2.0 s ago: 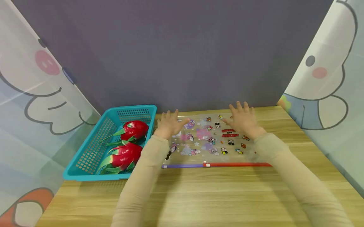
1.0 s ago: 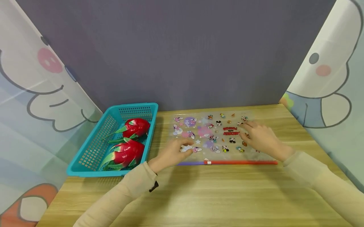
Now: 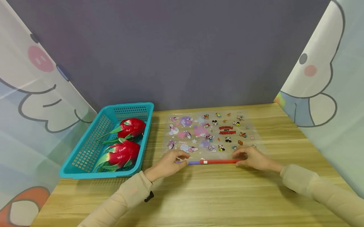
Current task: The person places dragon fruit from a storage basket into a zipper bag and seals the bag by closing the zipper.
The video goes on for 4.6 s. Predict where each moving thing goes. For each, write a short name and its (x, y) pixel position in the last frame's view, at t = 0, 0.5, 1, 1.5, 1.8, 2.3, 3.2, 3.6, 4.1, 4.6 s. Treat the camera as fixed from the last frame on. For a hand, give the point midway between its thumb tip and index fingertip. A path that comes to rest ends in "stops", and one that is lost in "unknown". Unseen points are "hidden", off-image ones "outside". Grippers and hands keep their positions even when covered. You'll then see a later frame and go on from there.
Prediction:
clear zipper bag with red zip: (231, 137) (232, 138) (231, 137) (227, 133) (225, 132) (224, 137) (220, 136) (220, 136) (205, 132) (210, 129)
left hand: (189, 162) (187, 165) (189, 168) (188, 166) (189, 162) (190, 143) (197, 135) (192, 129) (181, 122) (179, 124)
right hand: (235, 164) (237, 165) (235, 164) (230, 158) (226, 151) (213, 146) (200, 141) (200, 139) (205, 129) (217, 123)

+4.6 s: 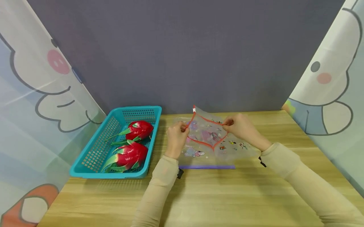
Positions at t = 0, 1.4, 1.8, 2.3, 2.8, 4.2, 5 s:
clear zipper bag with red zip: (217, 134) (216, 132) (217, 134) (220, 136) (224, 138) (226, 135) (227, 136)
left hand: (187, 128) (188, 135) (191, 138) (189, 141) (185, 149) (125, 155) (128, 159)
right hand: (224, 128) (223, 120) (222, 123) (222, 126) (226, 126) stops

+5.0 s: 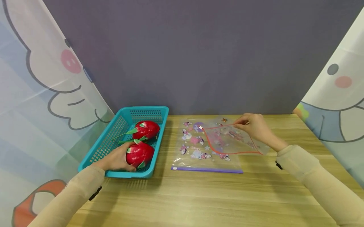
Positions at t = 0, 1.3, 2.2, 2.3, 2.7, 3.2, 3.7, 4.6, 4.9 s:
clear zipper bag with red zip: (234, 138) (234, 137) (234, 137) (233, 137) (231, 136) (229, 137) (228, 137) (230, 140) (225, 136)
red dragon fruit: (138, 154) (136, 148) (137, 139) (139, 137) (157, 136) (180, 141) (199, 145) (210, 145) (211, 150)
left hand: (134, 158) (130, 151) (131, 142) (133, 140) (151, 140) (176, 146) (194, 148) (206, 149) (208, 153)
right hand: (236, 127) (235, 126) (234, 126) (234, 125) (232, 126) (230, 127) (228, 127) (219, 128) (216, 128)

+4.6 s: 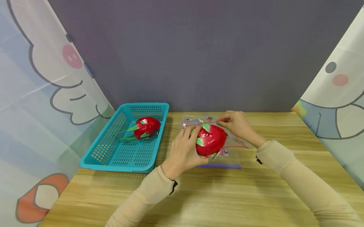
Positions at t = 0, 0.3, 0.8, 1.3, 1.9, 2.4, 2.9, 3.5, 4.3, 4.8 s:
clear zipper bag with red zip: (229, 136) (224, 132) (220, 131) (222, 130) (224, 124) (231, 118) (237, 117) (225, 125) (209, 126) (209, 124)
red dragon fruit: (209, 140) (210, 145) (214, 152) (213, 147) (209, 137) (211, 136) (216, 133) (217, 131) (212, 127) (209, 126)
left hand: (206, 144) (207, 148) (211, 156) (210, 151) (208, 141) (212, 139) (218, 132) (222, 131) (214, 127) (212, 125)
right hand: (218, 124) (216, 124) (216, 123) (217, 124) (214, 125) (213, 124) (213, 123) (216, 121) (216, 115) (220, 109)

